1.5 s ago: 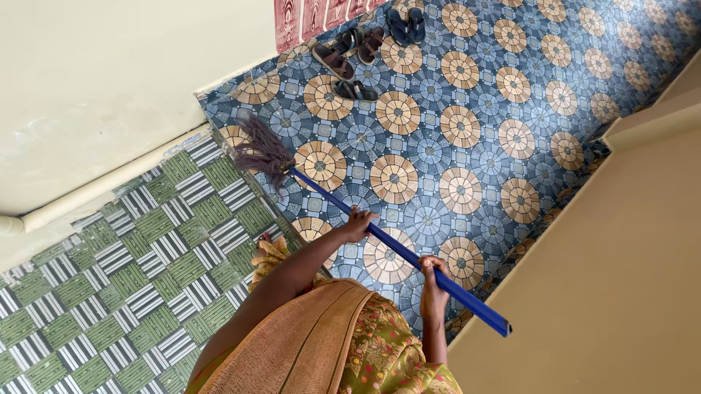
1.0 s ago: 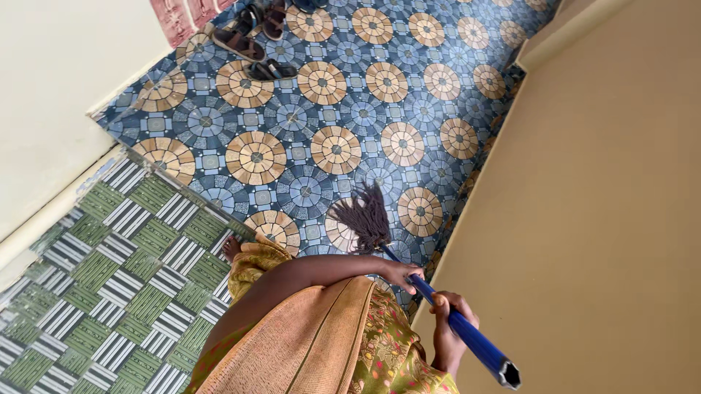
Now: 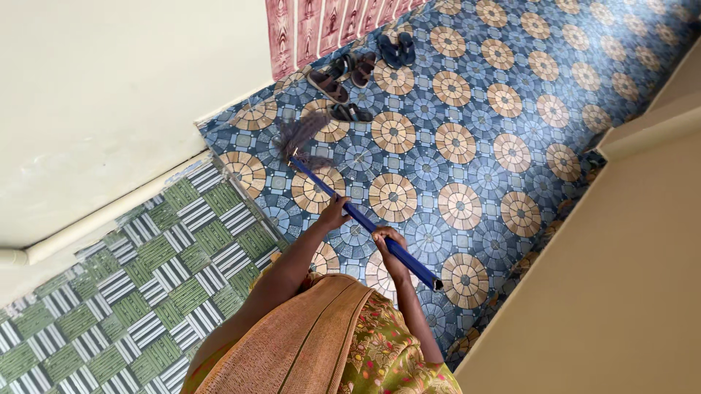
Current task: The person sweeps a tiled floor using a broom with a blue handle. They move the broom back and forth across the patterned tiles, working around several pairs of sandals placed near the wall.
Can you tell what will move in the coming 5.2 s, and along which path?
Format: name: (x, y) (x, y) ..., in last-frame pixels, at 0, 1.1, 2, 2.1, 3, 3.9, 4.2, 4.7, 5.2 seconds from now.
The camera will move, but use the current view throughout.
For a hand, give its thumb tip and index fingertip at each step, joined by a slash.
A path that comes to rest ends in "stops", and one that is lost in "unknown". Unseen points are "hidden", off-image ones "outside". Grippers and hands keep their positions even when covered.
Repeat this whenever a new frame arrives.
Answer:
blue-handled string mop: (353, 211) (405, 279) (313, 170) (319, 160) (373, 278) (278, 176) (295, 184) (404, 263) (434, 348)
left hand: (358, 216)/(354, 193) (410, 291)/(424, 285) (367, 181)/(371, 163) (374, 177)/(380, 163) (385, 307)/(388, 295) (306, 196)/(301, 172) (320, 200)/(320, 176) (396, 291)/(418, 278) (420, 353)/(433, 348)
right hand: (375, 236)/(376, 236) (381, 266)/(384, 263) unknown

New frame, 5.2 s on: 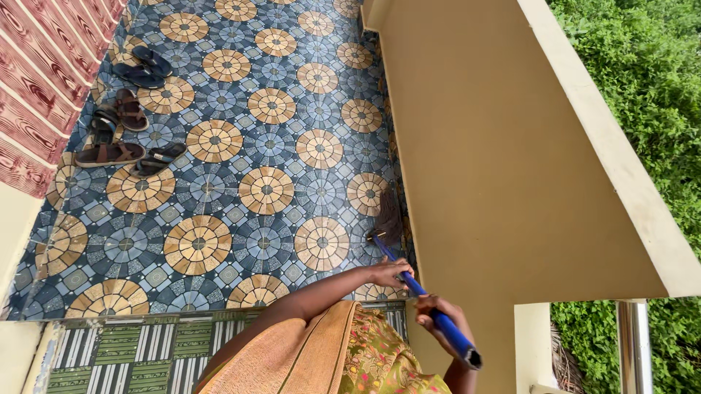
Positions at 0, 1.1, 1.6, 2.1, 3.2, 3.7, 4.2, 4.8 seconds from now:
blue-handled string mop: (412, 282) (314, 290) (377, 327) (356, 307) (374, 280) (402, 302) (257, 257) (275, 236)
left hand: (408, 291)/(413, 278) (318, 305)/(325, 291) (385, 344)/(391, 332) (345, 306)/(345, 295) (370, 281)/(378, 274) (382, 305)/(389, 291) (260, 263)/(251, 246) (301, 235)/(287, 221)
right hand: (416, 317)/(419, 307) (399, 318)/(390, 320) outside (426, 365)/(422, 357) (393, 355)/(393, 342) (447, 393)/(444, 372) (319, 272)/(320, 267) (351, 225)/(345, 214)

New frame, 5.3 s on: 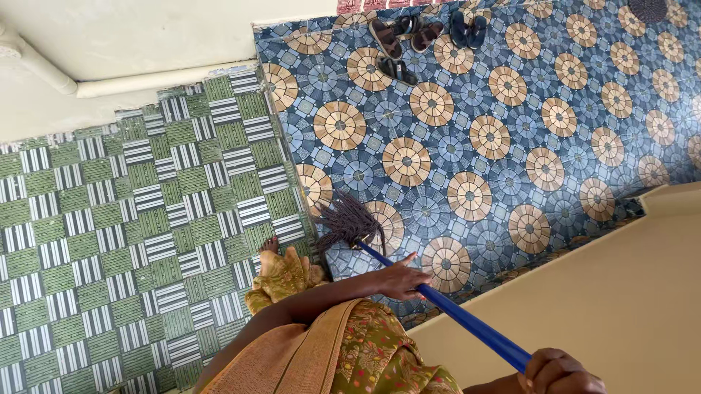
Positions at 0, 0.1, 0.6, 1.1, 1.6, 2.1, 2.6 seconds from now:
blue-handled string mop: (422, 288) (423, 277) (411, 263) (376, 233) (368, 188) (402, 273) (342, 187)
left hand: (423, 293)/(426, 285) (420, 280)/(421, 272) (436, 274)/(439, 254) (379, 234)/(384, 229) (384, 229)/(387, 213) (422, 270)/(419, 257) (349, 219)/(357, 203)
right hand: outside/(573, 389) (546, 393)/(551, 374) (549, 381)/(540, 375) (419, 330)/(421, 316) (360, 256)/(365, 254) (456, 348)/(456, 331) (336, 260)/(341, 256)

